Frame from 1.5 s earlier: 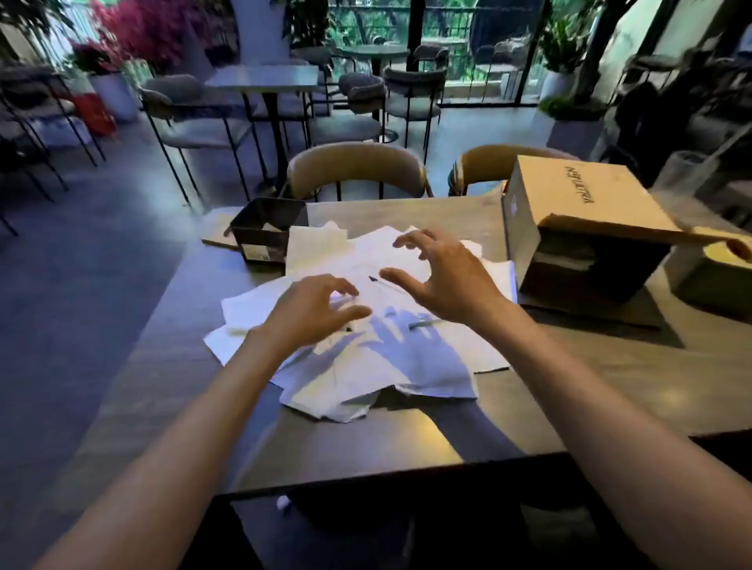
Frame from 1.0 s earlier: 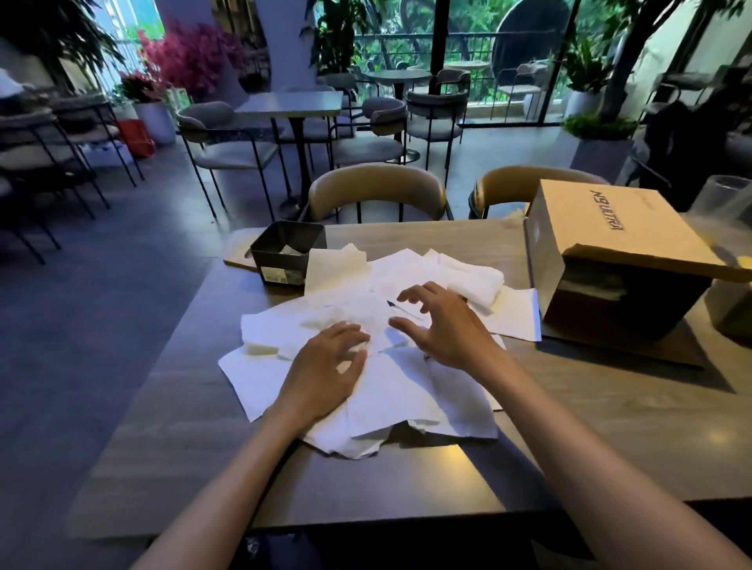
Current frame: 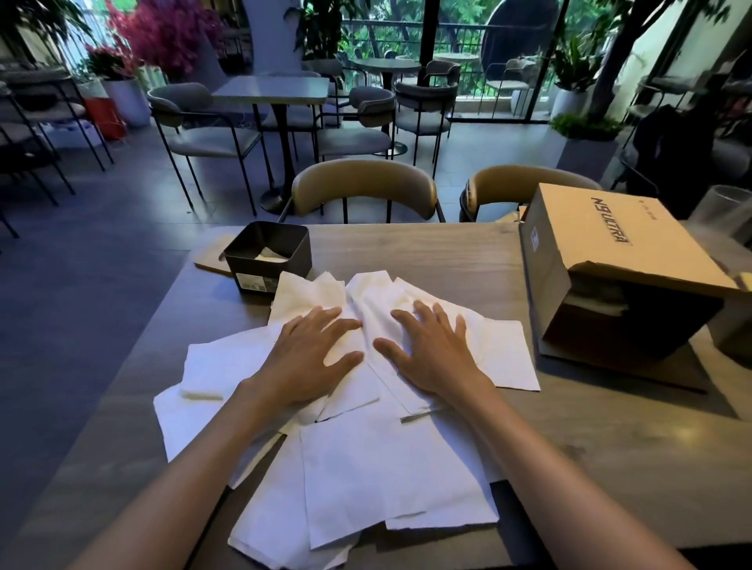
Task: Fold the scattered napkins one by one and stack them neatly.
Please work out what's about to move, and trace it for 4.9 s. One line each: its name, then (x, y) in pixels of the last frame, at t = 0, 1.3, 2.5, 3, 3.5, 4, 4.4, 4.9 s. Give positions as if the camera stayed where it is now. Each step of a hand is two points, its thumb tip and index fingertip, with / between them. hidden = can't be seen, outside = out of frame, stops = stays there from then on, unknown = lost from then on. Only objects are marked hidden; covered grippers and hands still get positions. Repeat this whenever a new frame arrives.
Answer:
white paper napkin: hidden hidden (399, 223) (414, 259) (433, 244) (433, 244) hidden hidden
white paper napkin: hidden hidden (370, 306) (365, 305) (372, 257) (409, 239) (415, 255) (401, 252)
left hand: (360, 351)/(358, 323) (349, 306)/(342, 288) (378, 263)/(373, 262) (362, 295)/(342, 274) (364, 250)/(358, 242) (392, 251)/(382, 227) (399, 264)/(386, 242) (410, 304)/(404, 300)
right hand: (380, 338)/(394, 312) (366, 287)/(370, 282) (411, 237)/(425, 224) (420, 272)/(439, 262) (375, 263)/(376, 255) (431, 234)/(432, 251) (426, 262)/(439, 257) (401, 260)/(415, 251)

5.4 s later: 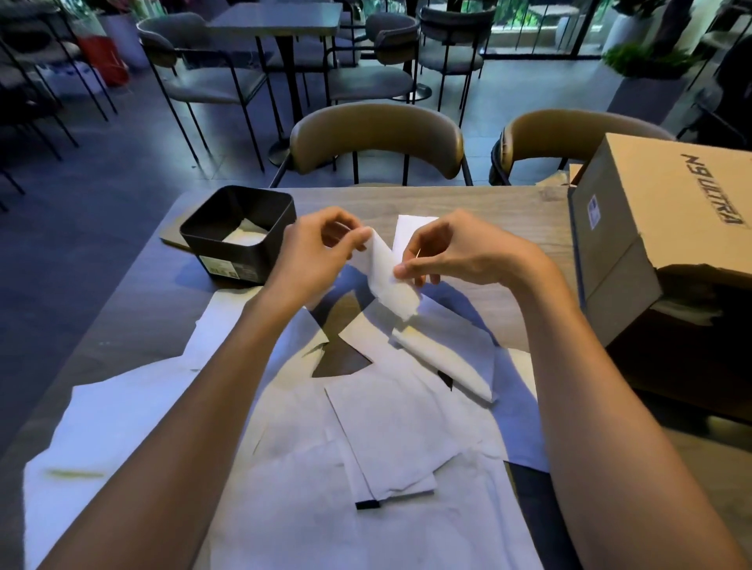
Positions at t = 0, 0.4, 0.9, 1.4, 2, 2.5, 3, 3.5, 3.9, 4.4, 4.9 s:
white paper napkin: (390, 279) (389, 280) (380, 259) (399, 229) (432, 238) (433, 242) (432, 245) hidden hidden hidden hidden
white paper napkin: (369, 336) (369, 336) (369, 336) (369, 336) (369, 336) (369, 336) (389, 333) (398, 253) (434, 210) (431, 227) (416, 241)
left hand: (367, 232)/(363, 227) (368, 245)/(369, 238) (371, 246)/(373, 226) (380, 230)/(377, 221) (405, 228)/(395, 217) (413, 228)/(400, 212) (391, 302)/(381, 302) (374, 218)/(367, 211) (403, 222)/(396, 209) (400, 231)/(396, 217) (417, 324)/(400, 314)
right hand: (396, 268)/(406, 269) (378, 260)/(391, 245) (390, 204)/(382, 226) (424, 198)/(421, 212) (457, 233)/(468, 242) (453, 241)/(472, 231) (427, 302)/(445, 308) (447, 254)/(446, 263) (468, 202)/(466, 222) (457, 235)/(470, 244) (435, 322)/(456, 323)

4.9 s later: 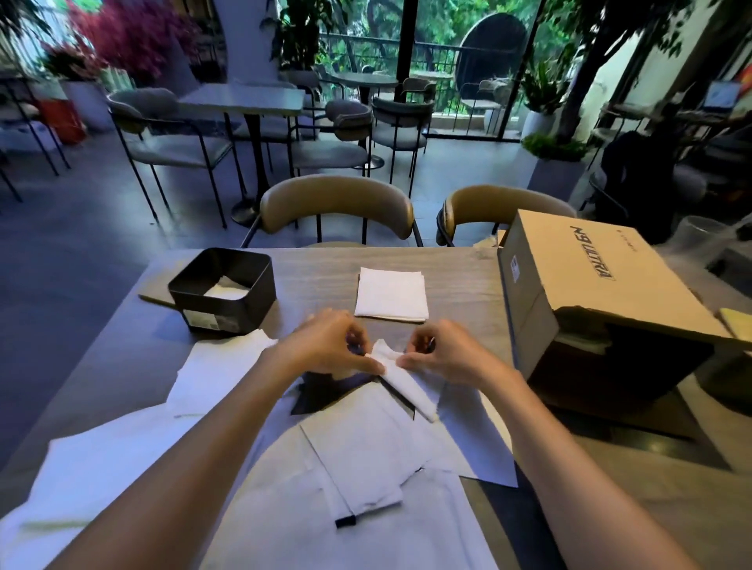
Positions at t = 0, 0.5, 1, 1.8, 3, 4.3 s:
white paper napkin: (402, 376) (395, 345) (384, 307) (394, 283) (393, 297) hidden
white paper napkin: (472, 437) (472, 437) (472, 437) (472, 437) (436, 358) (392, 288)
left hand: (382, 363)/(366, 356) (383, 344)/(371, 309) (359, 318)/(357, 308) (367, 276)/(363, 268) (436, 362)/(418, 342) (358, 288)/(356, 282)
right hand: (397, 362)/(414, 361) (409, 300)/(417, 287) (415, 299)/(424, 290) (414, 279)/(422, 275) (453, 342)/(456, 344) (414, 287)/(426, 267)

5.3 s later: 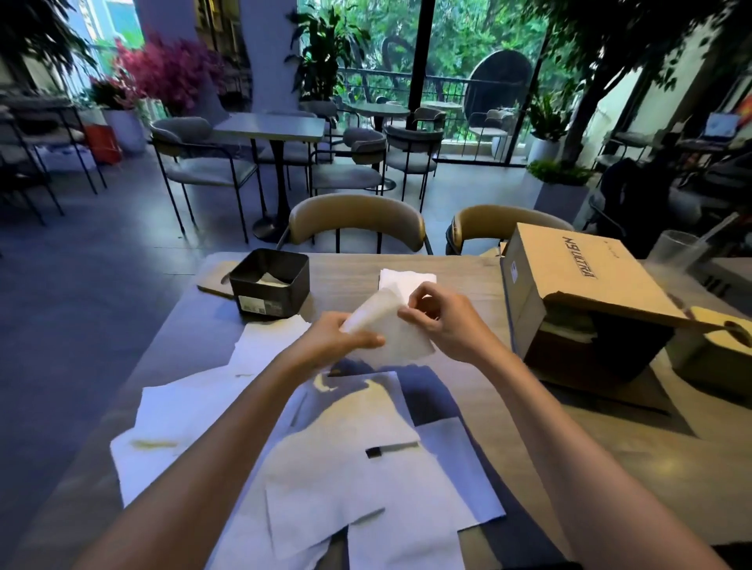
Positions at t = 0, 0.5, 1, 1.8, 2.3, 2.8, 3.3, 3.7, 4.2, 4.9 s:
white paper napkin: (388, 327) (393, 305) (407, 278) (412, 282) (412, 282) (412, 282) hidden hidden hidden hidden
white paper napkin: (362, 409) (362, 409) (362, 409) (362, 409) (376, 346) (389, 301) (411, 282) (409, 286) stops
white paper napkin: (266, 343) (266, 343) (266, 343) (266, 343) (266, 343) (266, 343) (266, 343) (266, 343) (266, 343) (308, 346)
left hand: (383, 341)/(373, 326) (366, 299)/(366, 296) (385, 271)/(382, 268) (381, 318)/(379, 315) (372, 360)/(365, 345) (365, 303)/(364, 297) (387, 275)/(386, 277) (389, 283)/(381, 279) (330, 316)/(325, 314) (317, 346)/(313, 332)
right hand: (401, 311)/(409, 308) (414, 297)/(424, 290) (428, 272)/(432, 276) (369, 357)/(377, 348) (391, 320)/(401, 319) (421, 299)/(419, 300) (434, 266)/(441, 268) (426, 271)/(431, 274) (355, 306)/(362, 293) (326, 321)/(324, 348)

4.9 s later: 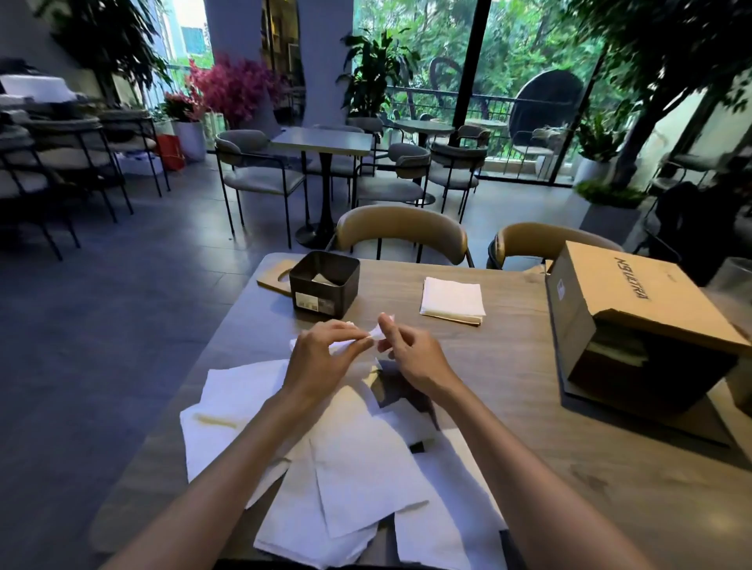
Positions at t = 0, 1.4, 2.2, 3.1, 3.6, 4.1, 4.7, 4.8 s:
white paper napkin: (358, 343) (451, 295) (444, 307) (452, 329) hidden hidden hidden hidden
white paper napkin: hidden hidden (318, 344) (391, 342) (453, 314) (456, 314) (455, 324) (455, 323)
left hand: (369, 343)/(364, 330) (439, 283)/(433, 274) (412, 325)/(409, 313) (394, 319)/(390, 298) (422, 305)/(420, 302) (423, 306)/(416, 301) (420, 332)/(413, 322) (417, 330)/(409, 319)
right hand: (379, 320)/(374, 346) (468, 287)/(476, 286) (436, 332)/(442, 323) (395, 327)/(399, 337) (478, 312)/(471, 327) (476, 320)/(477, 330) (470, 323)/(477, 330) (466, 325)/(476, 335)

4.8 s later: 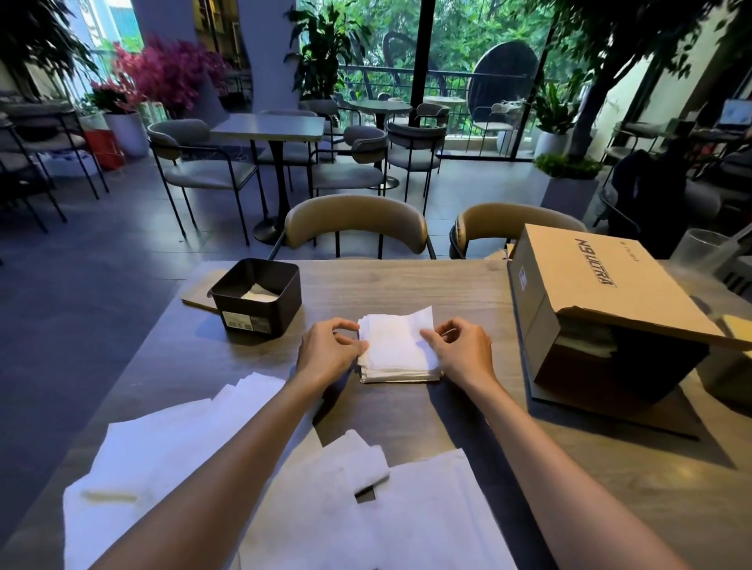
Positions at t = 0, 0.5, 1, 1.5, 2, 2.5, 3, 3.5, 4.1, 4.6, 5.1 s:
white paper napkin: (397, 342) (394, 338) (360, 382) (360, 382) (360, 382) (360, 382) hidden hidden hidden hidden hidden
white paper napkin: hidden hidden (286, 414) (272, 398) (281, 340) (344, 323) (400, 321) (397, 333) (384, 344) (379, 360) (379, 360)
white paper napkin: hidden hidden hidden hidden hidden hidden hidden hidden hidden (302, 409) (309, 374)
left hand: (367, 342)/(358, 329) (383, 370)/(375, 351) (308, 374)/(287, 353) (277, 374)/(272, 376) (278, 340)/(272, 308) (330, 329)/(332, 313) (378, 318)/(370, 304) (373, 324)/(364, 301) (357, 339)/(353, 317) (283, 382)/(278, 381) (264, 362)/(267, 358)
right hand: (421, 329)/(433, 340) (413, 336)/(437, 328) (387, 321)/(412, 303) (281, 386)/(295, 367) (316, 339)/(325, 340) (372, 312)/(375, 309) (426, 317)/(428, 330) (424, 336)/(430, 348) (396, 336)/(417, 313) (290, 386)/(313, 358) (323, 347)/(332, 343)

